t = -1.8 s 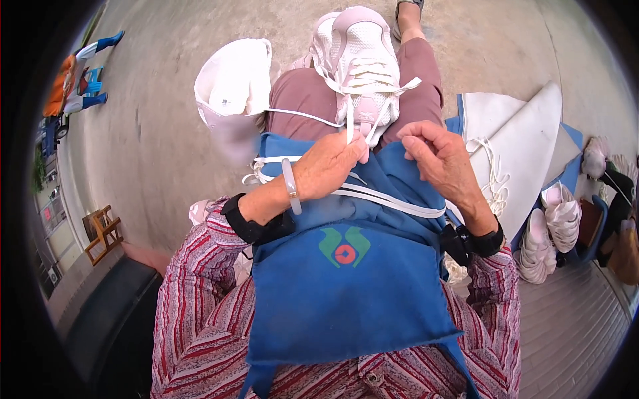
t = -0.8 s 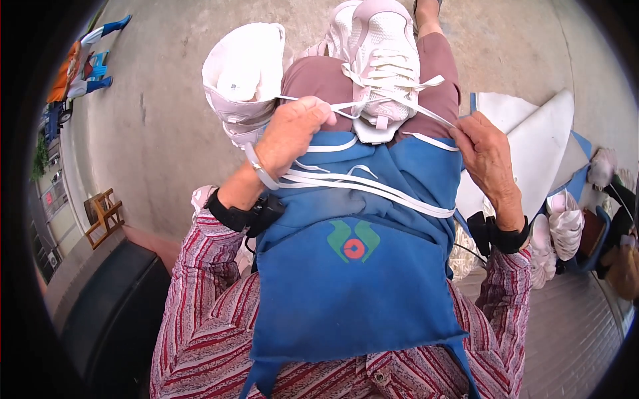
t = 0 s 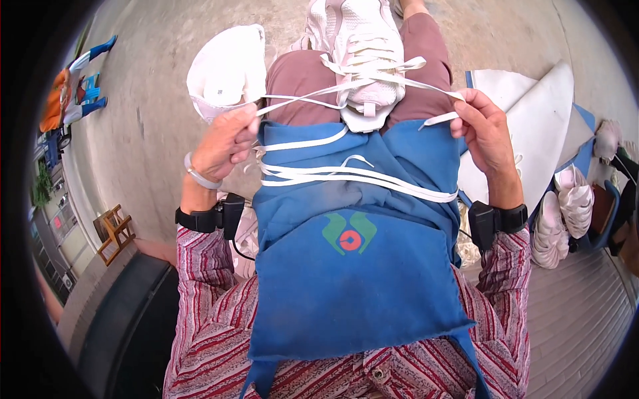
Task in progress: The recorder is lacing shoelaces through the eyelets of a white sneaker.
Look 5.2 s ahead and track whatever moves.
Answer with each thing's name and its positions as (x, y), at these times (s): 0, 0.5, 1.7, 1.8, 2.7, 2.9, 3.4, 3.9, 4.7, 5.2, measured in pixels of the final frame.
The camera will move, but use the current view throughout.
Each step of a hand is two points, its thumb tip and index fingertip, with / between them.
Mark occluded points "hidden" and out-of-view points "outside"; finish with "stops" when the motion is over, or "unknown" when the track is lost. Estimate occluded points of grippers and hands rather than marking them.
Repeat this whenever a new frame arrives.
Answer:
white and pink sneaker upper: (369, 60) (369, 60) (367, 53) (368, 54) (369, 53) (368, 53) (368, 52) (371, 47) (376, 40) (374, 55)
flat white shoelace: (367, 76) (368, 71) (370, 72) (371, 72) (376, 71) (374, 71) (374, 70) (374, 60) (378, 57) (379, 62)
left hand: (253, 108)/(251, 129) (206, 72)/(210, 99) (322, 89)/(322, 85) (323, 86)/(324, 82) (327, 79)/(325, 81) (329, 82)/(325, 85) (335, 84)/(332, 84) (353, 94)/(342, 81) (342, 80)/(336, 76) (345, 64)/(329, 58)
right hand: (453, 107)/(448, 105) (428, 131)/(423, 119) (415, 84)/(416, 84) (414, 85)/(414, 87) (406, 94)/(414, 82) (401, 100)/(416, 85) (407, 92)/(412, 82) (398, 94)/(402, 88) (351, 91)/(359, 86) (410, 55)/(413, 58)

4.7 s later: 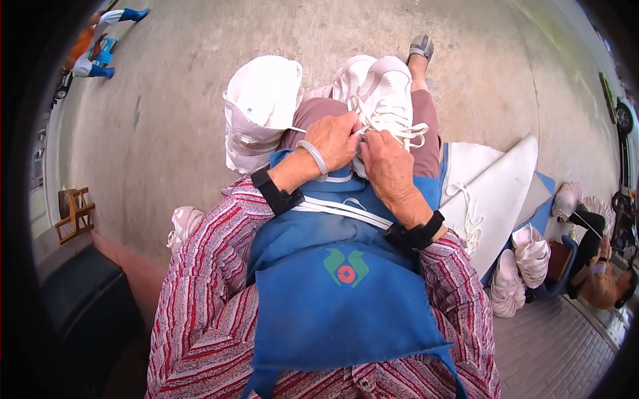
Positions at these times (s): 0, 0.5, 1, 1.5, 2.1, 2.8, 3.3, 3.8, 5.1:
white and pink sneaker upper: (386, 108) (383, 118) (380, 115) (383, 128) (374, 97) (265, 96) (282, 81) stops
white and pink sneaker upper: hidden hidden hidden hidden hidden (377, 99) (377, 99) (363, 104) (364, 116)
stack of nested sneaker uppers: (261, 110) (261, 110) (259, 96) (257, 97) (258, 106) (233, 138) (233, 131) (242, 145) (242, 145)
flat white shoelace: (385, 122) (385, 126) (375, 115) (368, 129) (331, 112) hidden hidden hidden hidden
left hand: (357, 134)/(352, 130) (363, 122)/(351, 114) (279, 135)/(277, 127) (299, 138)/(298, 134) (235, 117)/(221, 100) (258, 155)/(239, 134) (289, 136)/(294, 116) (353, 131)/(337, 131) (338, 162)/(331, 158)
right hand: (364, 145)/(370, 142) (415, 126)/(416, 128) (406, 111)/(413, 105) (399, 136)/(393, 126) (388, 69)/(377, 56) (257, 156)/(252, 139) (329, 108)/(325, 95) (380, 99)/(388, 92) (383, 132)/(391, 121)

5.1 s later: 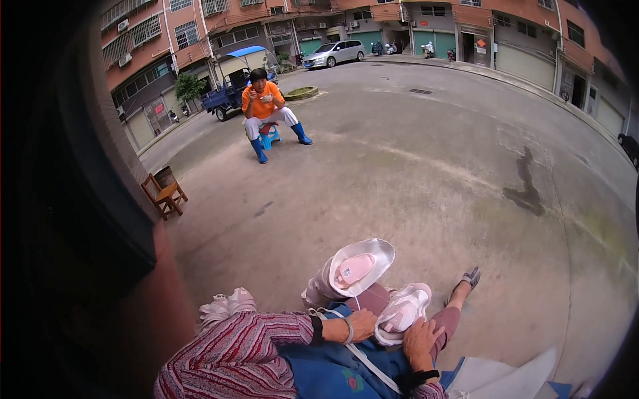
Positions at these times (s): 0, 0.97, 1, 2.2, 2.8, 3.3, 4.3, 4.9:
white and pink sneaker upper: (402, 312) (403, 315) (403, 317) (412, 311) (401, 317) (390, 317) (408, 316) (413, 314)
left hand: (370, 334)/(367, 330) (376, 334)/(385, 309) (375, 334)/(385, 310) (388, 330)/(397, 304) (399, 287)/(391, 294) (408, 287)/(405, 297) (386, 334)/(410, 320) (388, 339)/(411, 332)
right hand: (411, 328)/(420, 322) (412, 333)/(423, 319) (412, 333)/(423, 319) (422, 331)/(434, 316) (412, 341)/(418, 315) (392, 351)/(401, 325) (407, 344)/(421, 321) (409, 342)/(423, 330)

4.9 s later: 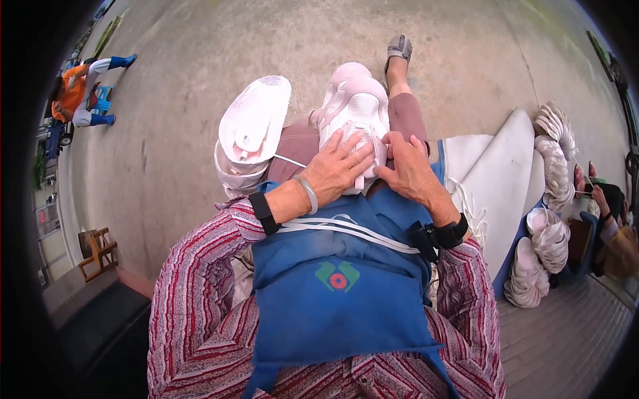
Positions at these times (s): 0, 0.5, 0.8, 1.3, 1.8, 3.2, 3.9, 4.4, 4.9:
flat white shoelace: hidden hidden hidden hidden hidden (340, 219) (325, 218) (344, 187) (301, 142)
left hand: (352, 178)/(372, 154) (339, 157)/(339, 137) (342, 150)/(329, 137) (346, 148)/(340, 150) (353, 194)/(362, 176) (317, 195)/(312, 192) (302, 192)/(303, 189) (315, 212)/(321, 201) (185, 184)/(193, 197)
right hand: (379, 168)/(386, 144) (378, 168)/(381, 140) (377, 164)/(381, 138) (375, 162)/(381, 139) (377, 183)/(380, 175) (366, 210)/(371, 208) (366, 219)/(364, 218) (388, 173)/(380, 168) (514, 102)/(513, 96)

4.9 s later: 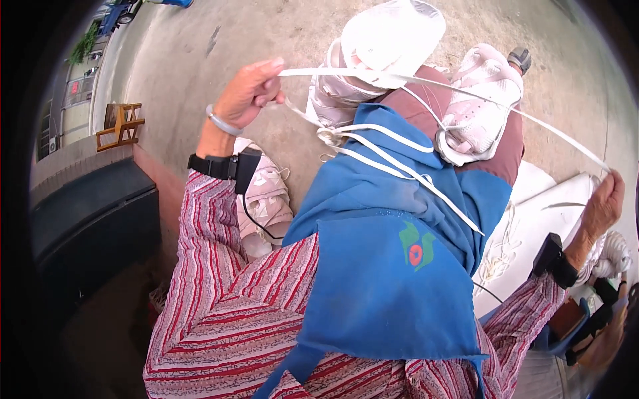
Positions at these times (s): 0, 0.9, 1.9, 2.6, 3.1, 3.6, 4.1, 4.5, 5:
flat white shoelace: (449, 88) (482, 93) (473, 107) (490, 124) stops
right hand: (609, 177)/(609, 171) (536, 165)/(529, 164) (496, 177)/(496, 173) (503, 169)/(509, 157) (514, 129)/(514, 125) (506, 122)/(507, 119) stops

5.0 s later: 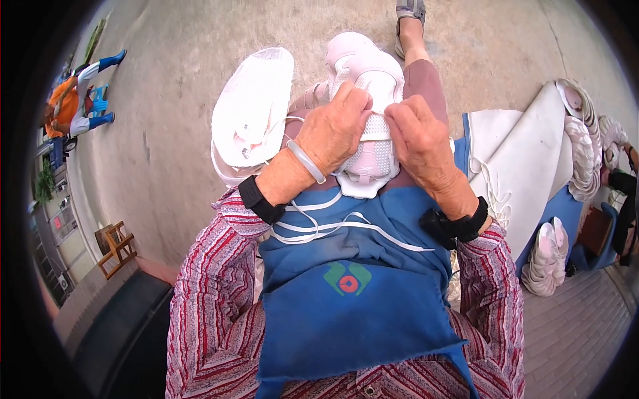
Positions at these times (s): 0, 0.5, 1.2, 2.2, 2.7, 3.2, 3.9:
flat white shoelace: (373, 137) (374, 141) (370, 142) (370, 141) (374, 139) (366, 140) (349, 141)
left hand: (366, 115)/(364, 106) (364, 121)/(363, 111) (358, 124)/(347, 107) (357, 111)/(352, 100) (360, 113)/(359, 105) (354, 110)/(353, 100) (333, 119)/(329, 114)
right hand: (392, 119)/(392, 113) (387, 120)/(388, 116) (384, 118)/(384, 113) (383, 116)/(386, 104) (391, 120)/(396, 106) (383, 132)/(393, 106) (357, 117)/(354, 112)

